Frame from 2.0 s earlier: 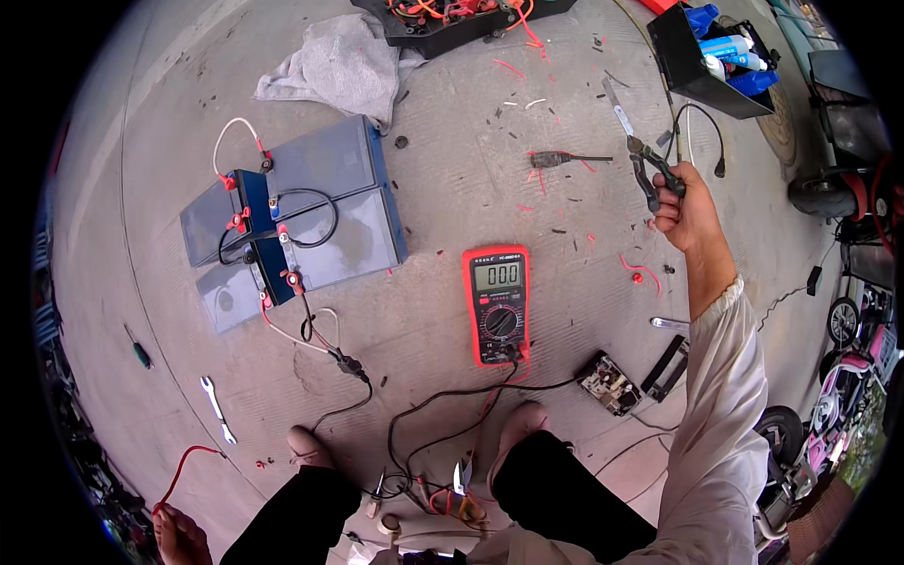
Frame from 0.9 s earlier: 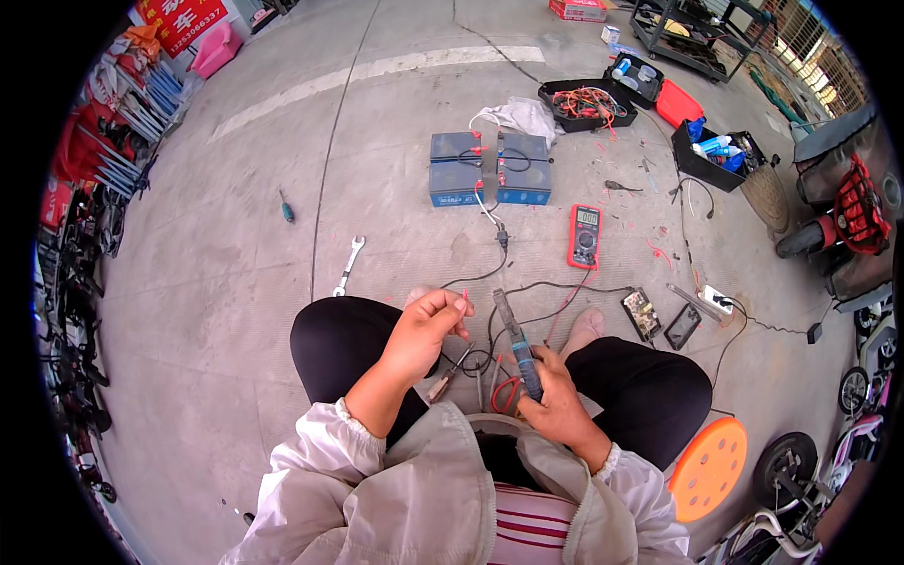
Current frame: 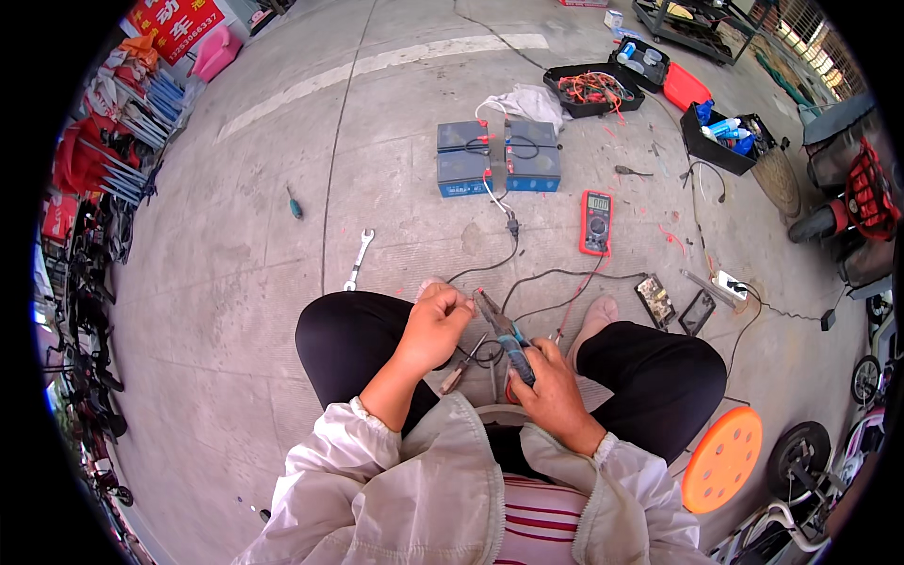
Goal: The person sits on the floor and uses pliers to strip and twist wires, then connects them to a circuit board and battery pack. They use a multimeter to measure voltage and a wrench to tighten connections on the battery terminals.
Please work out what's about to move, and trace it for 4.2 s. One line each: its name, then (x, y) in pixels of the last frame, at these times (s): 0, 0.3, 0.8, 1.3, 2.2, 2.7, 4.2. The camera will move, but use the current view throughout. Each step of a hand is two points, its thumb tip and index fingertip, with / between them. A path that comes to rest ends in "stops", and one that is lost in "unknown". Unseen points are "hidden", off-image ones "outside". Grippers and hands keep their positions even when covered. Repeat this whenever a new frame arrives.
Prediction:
short red wire: (475, 297) (478, 302) (485, 302) (492, 317) (492, 336) (477, 329) (486, 324)
left hand: (469, 304)/(465, 312) (479, 308)/(471, 319) (486, 306)/(474, 318) (496, 327)/(483, 332) (489, 315)/(477, 328) (484, 300)/(491, 292) (490, 311)/(481, 331)
right hand: (518, 375)/(525, 355) (509, 375)/(521, 368) (507, 374)/(519, 373) (505, 369)/(506, 384) (516, 370)/(525, 376) (510, 366)/(508, 382) (499, 368)/(510, 382)

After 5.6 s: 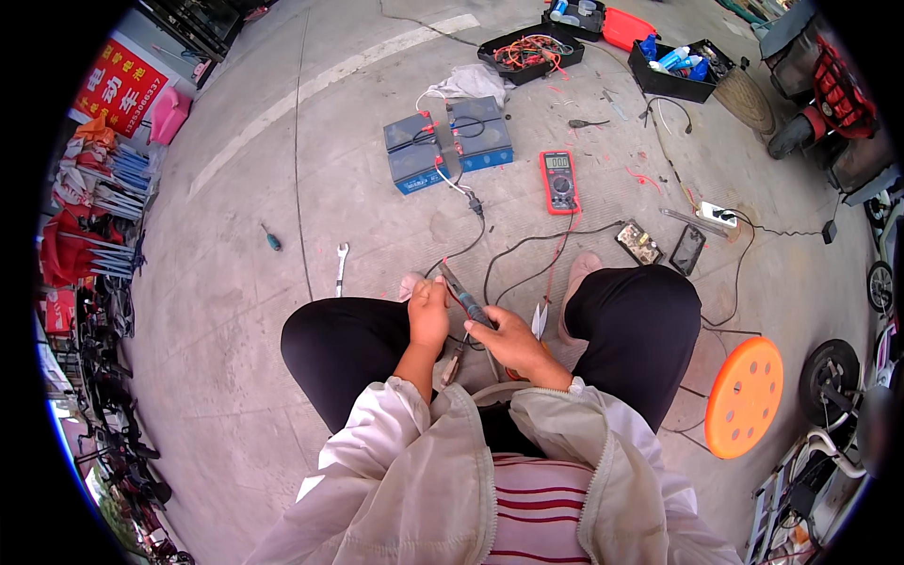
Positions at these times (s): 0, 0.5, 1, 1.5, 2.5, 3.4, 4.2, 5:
blue and black handled pliers: (468, 301) (475, 306) (472, 309) (485, 304) (476, 296) (508, 283) (701, 304) (646, 343)
short red wire: (435, 273) (460, 301) (458, 312) (434, 303) (447, 341) (460, 337) (341, 216) (456, 155)
left hand: (438, 279)/(444, 301) (432, 271)/(442, 289) (444, 278)/(444, 274) (422, 274)/(424, 283) (433, 345)/(434, 345) (447, 347)/(446, 345) (317, 243)/(321, 247) (455, 157)/(443, 160)
right hand: (470, 324)/(478, 327) (479, 335)/(498, 336) (474, 345)/(488, 341) (479, 337)/(484, 324) (465, 335)/(477, 323) (493, 329)/(508, 307) (676, 329)/(680, 325) (631, 358)/(637, 369)

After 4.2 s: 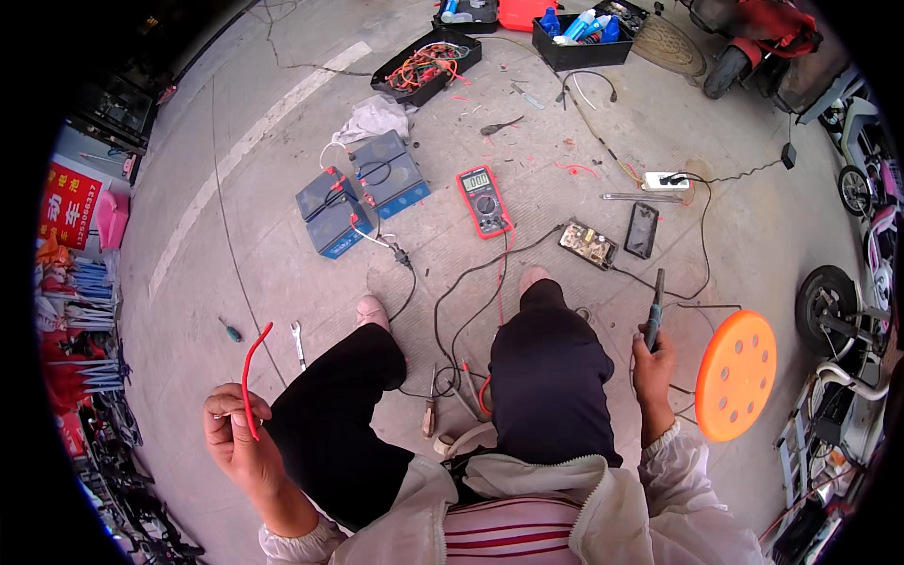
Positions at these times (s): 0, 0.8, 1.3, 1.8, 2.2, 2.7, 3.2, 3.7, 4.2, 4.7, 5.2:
blue and black handled pliers: (655, 312) (615, 347) (615, 348) (615, 348) (615, 348) (615, 347) (616, 347) (616, 340) stops
short red wire: (246, 374) (337, 259) (347, 256) (345, 256) (347, 256) (347, 258) (348, 260) (347, 246) (333, 260) (339, 255) (337, 248)
left hand: (235, 409)/(242, 407) (325, 277)/(319, 279) (335, 271)/(330, 277) (334, 271)/(326, 277) (337, 272)/(330, 278) (336, 275)/(329, 278) (337, 275)/(329, 281) (335, 261)/(330, 269) (328, 268)/(324, 272) (333, 266)/(332, 265) (333, 254)/(333, 256)
right hand: (637, 339)/(640, 332) (605, 363)/(614, 371) (607, 365)/(617, 369) (610, 362)/(619, 368) (609, 361)/(619, 365) (609, 362)/(618, 364) (609, 362)/(619, 364) (674, 234)/(681, 224) (673, 192)/(672, 185) (671, 192)/(671, 193) (662, 197)/(666, 194)

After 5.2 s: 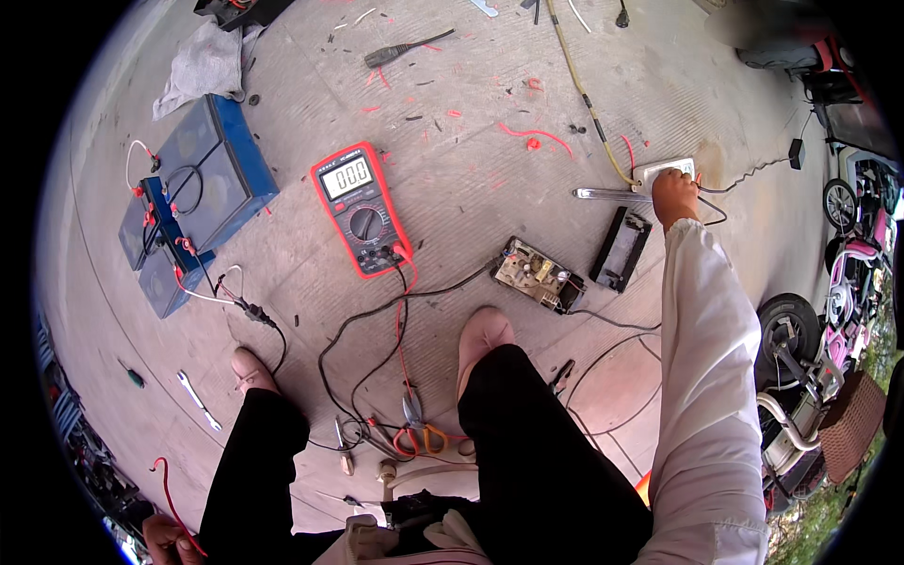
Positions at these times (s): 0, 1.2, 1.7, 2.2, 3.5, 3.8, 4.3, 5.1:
left hand: (179, 535)/(178, 529) (187, 540)/(184, 531) (187, 543)/(183, 532) (188, 548)/(187, 538) stops
right hand: (666, 183)/(672, 179) (675, 178)/(677, 181) (675, 181)/(677, 180) (685, 199)/(698, 186) (687, 205)/(692, 199) (687, 193)/(689, 186) stops

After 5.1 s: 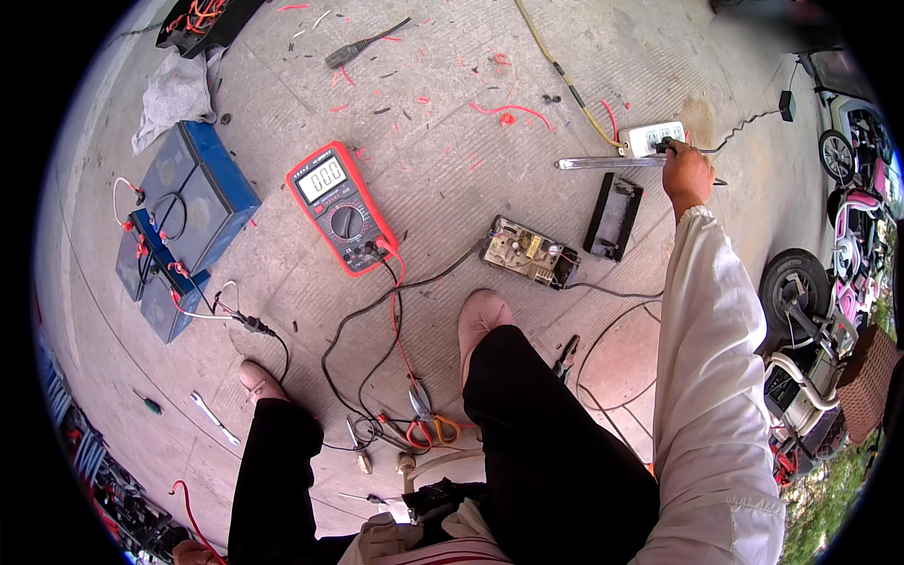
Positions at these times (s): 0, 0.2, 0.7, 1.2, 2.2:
right hand: (671, 151)/(674, 145) (671, 151)/(674, 146) (670, 148)/(672, 145) (664, 140)/(667, 137) (662, 143)/(670, 127)

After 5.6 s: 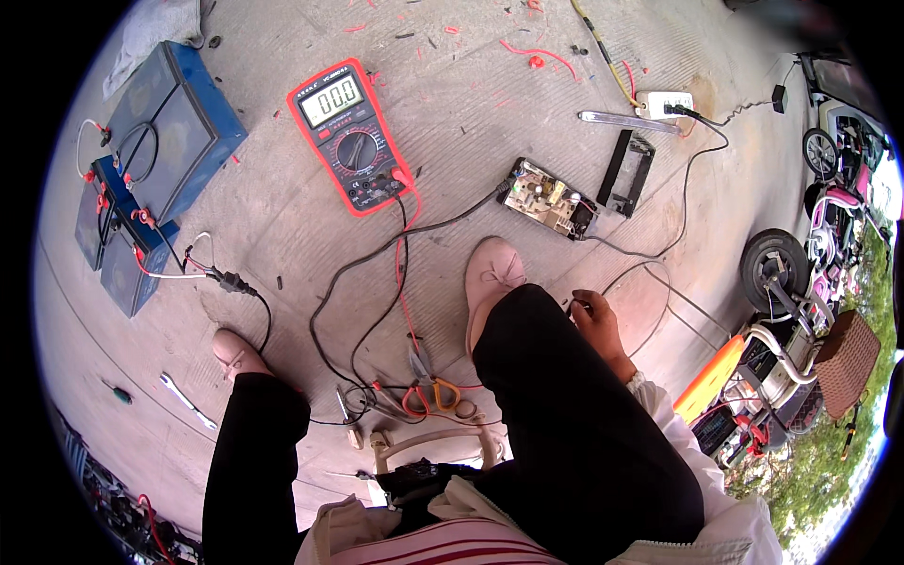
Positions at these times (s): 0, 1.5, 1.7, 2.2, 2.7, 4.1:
short red wire: (153, 524) (211, 562) (207, 559) (204, 557) (202, 553) (184, 517)
left hand: outside outside outside outside outside outside/(211, 564)
right hand: (574, 306)/(576, 295) (545, 279)/(550, 272) (545, 278)/(551, 273) (544, 278)/(551, 272) (580, 267)/(586, 264) (667, 109)/(670, 102)

